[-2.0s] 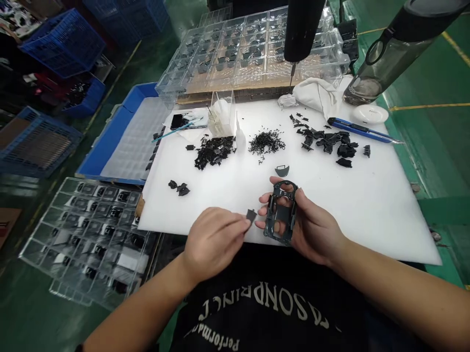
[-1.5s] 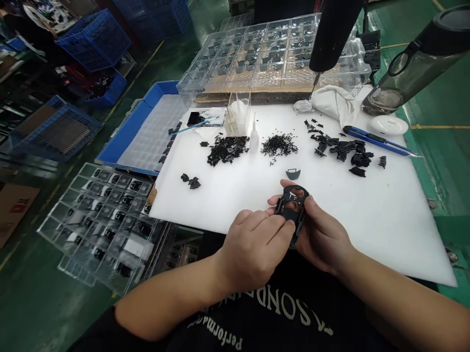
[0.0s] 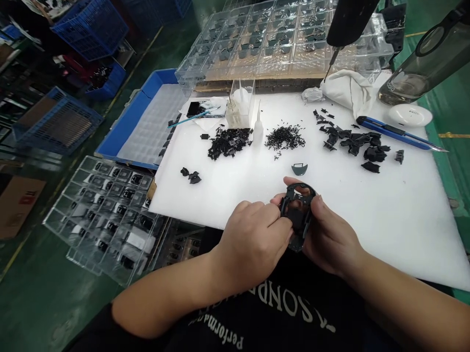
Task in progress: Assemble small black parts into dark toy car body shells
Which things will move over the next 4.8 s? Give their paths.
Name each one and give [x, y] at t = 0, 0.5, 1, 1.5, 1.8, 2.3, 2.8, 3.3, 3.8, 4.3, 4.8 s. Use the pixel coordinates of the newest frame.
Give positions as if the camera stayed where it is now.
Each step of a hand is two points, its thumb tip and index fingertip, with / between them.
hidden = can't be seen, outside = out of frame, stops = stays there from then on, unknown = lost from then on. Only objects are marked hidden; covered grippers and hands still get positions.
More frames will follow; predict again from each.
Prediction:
dark toy car body shell: [297, 213] [308, 216] [304, 216] [310, 207] [310, 206] [314, 204] [315, 203] [314, 204] [313, 200] [313, 202] [310, 215]
flat black plastic panel: [295, 218] [270, 207] [290, 219] hidden hidden hidden hidden hidden hidden hidden hidden
left hand: [287, 225]/[287, 228] [260, 222]/[269, 217] [275, 231]/[284, 231] [300, 232]/[299, 227] [298, 228]/[300, 227] [302, 224]/[300, 230] [300, 224]/[296, 235] [301, 225]/[297, 233] [303, 221]/[298, 231] [302, 219]/[297, 232] [315, 261]/[302, 226]
right hand: [312, 192]/[289, 182] [317, 183]/[290, 181] [317, 184]/[288, 182] [322, 187]/[294, 180] [322, 188]/[294, 181] [323, 187]/[293, 180] [324, 186]/[294, 180] [323, 187]/[295, 181] [320, 184]/[292, 179] [319, 182]/[289, 179] [316, 183]/[286, 185]

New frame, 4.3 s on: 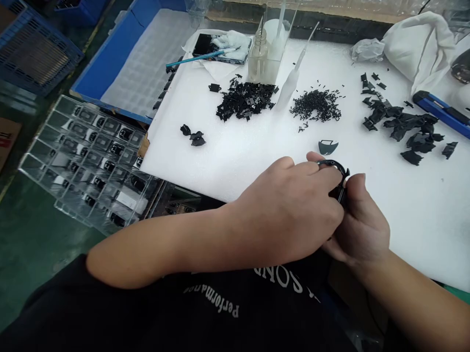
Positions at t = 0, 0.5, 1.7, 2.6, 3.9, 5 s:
dark toy car body shell: [339, 187] [331, 201] [297, 207] stops
left hand: [326, 204]/[312, 217] [330, 250]/[318, 211] [288, 242]/[321, 179] [288, 239]/[320, 185] [298, 239]/[321, 184] [293, 232]/[311, 183]
right hand: [353, 165]/[315, 157] [347, 166]/[311, 163] [287, 203]/[276, 203] [285, 204]/[283, 207] [294, 195]/[284, 214] [289, 199]/[282, 213]

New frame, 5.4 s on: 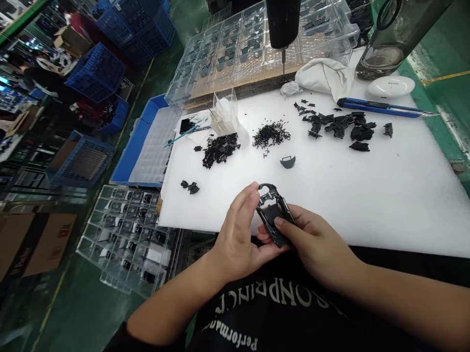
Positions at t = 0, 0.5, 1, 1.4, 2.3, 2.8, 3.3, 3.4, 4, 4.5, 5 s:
dark toy car body shell: [275, 214] [274, 213] [273, 213] [275, 216] [284, 222] [281, 221] [281, 221] [280, 219] [274, 217] [286, 208] [287, 196]
flat black plastic panel: [273, 212] [272, 212] [271, 212] [273, 214] [281, 218] [279, 218] [280, 217] [279, 216] [273, 215] [285, 209] [287, 198]
left hand: [286, 242]/[257, 191] [287, 242]/[258, 190] [288, 244]/[255, 190] [289, 241]/[260, 195] [295, 245]/[272, 208] [293, 244]/[264, 204] [289, 242]/[264, 206] [289, 242]/[261, 203] [286, 253]/[252, 193] [270, 249]/[256, 173] [252, 211]/[246, 179]
right hand: [273, 215]/[265, 222] [269, 218]/[265, 222] [273, 215]/[266, 226] [272, 211]/[265, 221] [276, 209]/[274, 230] [272, 212]/[271, 226] [271, 212]/[272, 227] [271, 212]/[271, 226] [270, 215]/[268, 227] [297, 181]/[270, 189] [298, 174]/[274, 177]

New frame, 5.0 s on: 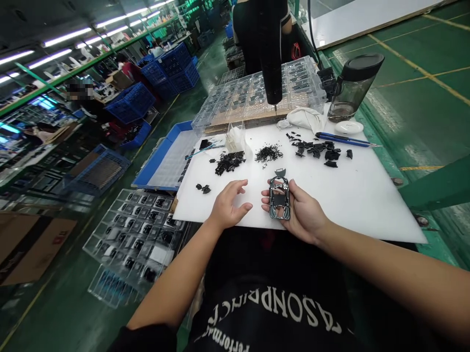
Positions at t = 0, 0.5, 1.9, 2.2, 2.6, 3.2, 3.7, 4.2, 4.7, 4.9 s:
left hand: [252, 206]/[248, 183] [253, 196]/[249, 179] [251, 206]/[248, 185] stops

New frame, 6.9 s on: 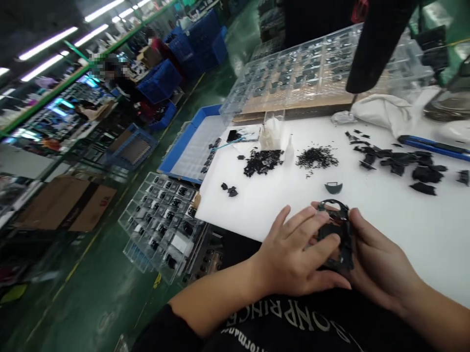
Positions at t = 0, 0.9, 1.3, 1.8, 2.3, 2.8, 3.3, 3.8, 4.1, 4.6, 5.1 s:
dark toy car body shell: [334, 236] [331, 232] [330, 232] [331, 233] [336, 234] [333, 231] [333, 231] [328, 232] [326, 232] [325, 235] [325, 239]
flat black plastic panel: [333, 234] [330, 232] [330, 233] [331, 233] [335, 234] [332, 231] [332, 230] [327, 233] [325, 232] [323, 236] [324, 238]
small black plastic part: [224, 186] [224, 186] [224, 186] [224, 186] [224, 186] [223, 186] [221, 187] [268, 211] [269, 208] [321, 215] hidden
left hand: [351, 284]/[335, 238] [257, 211]/[260, 200] [258, 209]/[261, 199] [259, 210]/[263, 200] [240, 203]/[241, 200] [226, 192]/[222, 184] [219, 189]/[223, 185] [262, 214]/[276, 207] [269, 214]/[268, 208] [313, 213]/[320, 212] [319, 211]/[323, 208]
right hand: [334, 205]/[311, 200] [343, 206]/[314, 205] [342, 206]/[313, 205] [343, 205]/[313, 204] [340, 204]/[315, 203] [340, 210]/[316, 205] [340, 212]/[314, 206] [338, 207]/[310, 206] [335, 207]/[307, 205] [326, 216]/[311, 208] [317, 229]/[309, 210]

